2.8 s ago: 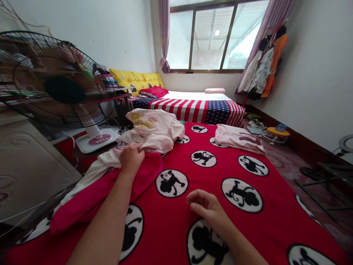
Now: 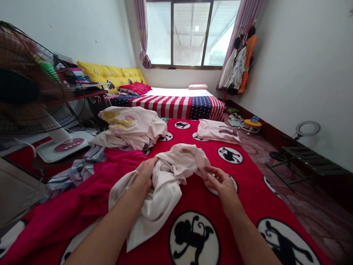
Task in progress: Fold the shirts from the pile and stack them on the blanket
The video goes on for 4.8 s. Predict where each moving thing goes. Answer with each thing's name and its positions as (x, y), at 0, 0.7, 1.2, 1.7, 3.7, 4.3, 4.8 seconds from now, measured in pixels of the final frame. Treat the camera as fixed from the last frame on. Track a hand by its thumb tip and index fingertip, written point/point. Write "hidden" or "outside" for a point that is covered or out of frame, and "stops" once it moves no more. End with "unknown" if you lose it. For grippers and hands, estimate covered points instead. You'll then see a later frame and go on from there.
white T-shirt with pink print: (164, 180) (175, 175) (165, 180) (189, 196) (177, 184) (187, 183) (193, 182)
left hand: (163, 155)/(164, 157) (134, 148)/(138, 147) (193, 176)/(199, 174) (179, 172)/(190, 155) (118, 183)/(120, 183) unknown
right hand: (206, 172)/(207, 167) (254, 172)/(261, 169) (222, 166)/(204, 165) (238, 196)/(220, 175) (251, 148)/(256, 152) unknown

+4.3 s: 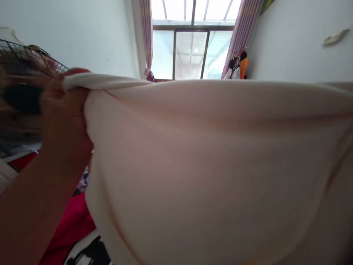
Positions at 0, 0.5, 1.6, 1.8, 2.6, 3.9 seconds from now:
white T-shirt with pink print: (187, 191) (193, 190) (196, 175) (200, 188) (191, 193) (191, 193)

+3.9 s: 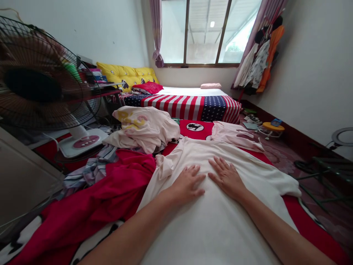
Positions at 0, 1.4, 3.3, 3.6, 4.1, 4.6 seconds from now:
white T-shirt with pink print: (207, 202) (207, 202) (206, 195) (210, 203) (210, 203) (201, 200)
left hand: (204, 192)/(207, 178) (167, 171)/(171, 156) (189, 156)/(189, 149) (189, 156)/(189, 147) (193, 174)/(190, 161) (149, 161)/(152, 152)
right hand: (208, 173)/(209, 161) (209, 172)/(210, 162) (233, 146)/(236, 140) (227, 159)/(229, 151) (244, 185)/(245, 172) (239, 195)/(235, 189)

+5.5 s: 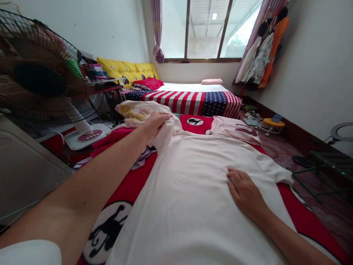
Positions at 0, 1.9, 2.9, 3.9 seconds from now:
white T-shirt with pink print: (201, 191) (222, 197) (221, 179) (232, 222)
left hand: (174, 118)/(175, 118) (214, 256)/(205, 234) (207, 194)/(203, 170) (189, 198)/(188, 194)
right hand: (230, 182)/(227, 178) (217, 144)/(218, 143) (197, 130)/(198, 131) outside

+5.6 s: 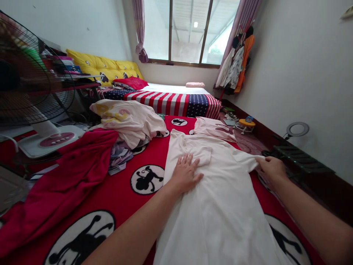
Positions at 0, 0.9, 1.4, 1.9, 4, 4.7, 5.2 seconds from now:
white T-shirt with pink print: (212, 191) (208, 208) (205, 201) (193, 188) (199, 213) (198, 214) (200, 198)
left hand: (203, 174)/(199, 159) (197, 168)/(196, 151) (196, 150)/(201, 149) (182, 146)/(190, 144) (172, 244)/(199, 262) outside (161, 199)/(166, 201)
right hand: (256, 155)/(255, 161) outside (284, 255)/outside unknown

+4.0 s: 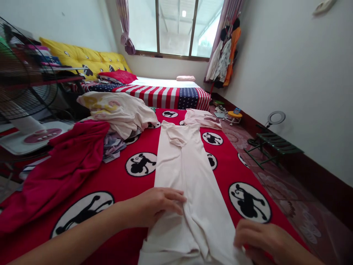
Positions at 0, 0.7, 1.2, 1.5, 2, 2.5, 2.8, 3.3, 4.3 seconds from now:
white T-shirt with pink print: (186, 184) (185, 181) (186, 168) (184, 164) (184, 164) (184, 164) (187, 165) (186, 166) (184, 166)
left hand: (165, 208)/(186, 217) (157, 248)/(169, 251) (151, 163)/(157, 170) (170, 140)/(166, 136) (165, 135)/(164, 130) (168, 122)/(168, 123) (187, 143)/(186, 146) (178, 135)/(184, 132) (178, 133)/(179, 132)

